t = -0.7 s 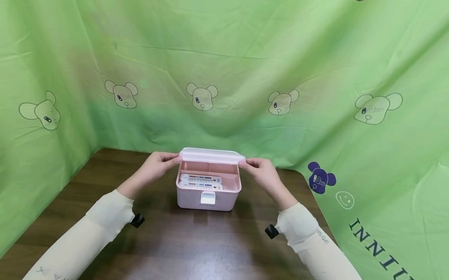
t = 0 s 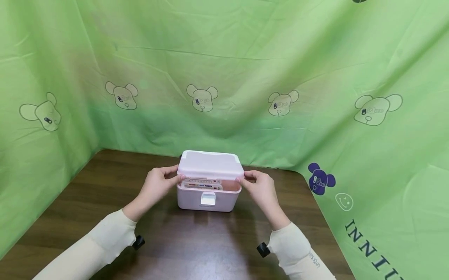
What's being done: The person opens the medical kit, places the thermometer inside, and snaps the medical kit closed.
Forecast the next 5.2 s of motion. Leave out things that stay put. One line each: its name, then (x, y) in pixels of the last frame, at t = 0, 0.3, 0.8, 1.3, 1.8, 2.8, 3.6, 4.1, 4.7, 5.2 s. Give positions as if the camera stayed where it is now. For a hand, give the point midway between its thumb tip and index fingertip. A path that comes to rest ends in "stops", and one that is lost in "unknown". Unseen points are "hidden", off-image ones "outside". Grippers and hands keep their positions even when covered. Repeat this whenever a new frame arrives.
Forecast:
left hand: (194, 170) (194, 176) (195, 179) (194, 177) (198, 178) (198, 179) stops
right hand: (251, 175) (250, 182) (250, 185) (249, 184) (250, 186) (217, 195) (218, 195) (222, 185) (221, 186) (221, 188)

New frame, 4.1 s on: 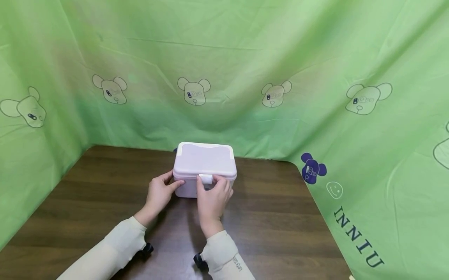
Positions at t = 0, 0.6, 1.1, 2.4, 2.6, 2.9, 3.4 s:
right hand: (217, 177) (216, 179) (216, 181) (216, 182) (216, 183) (217, 184) (220, 186)

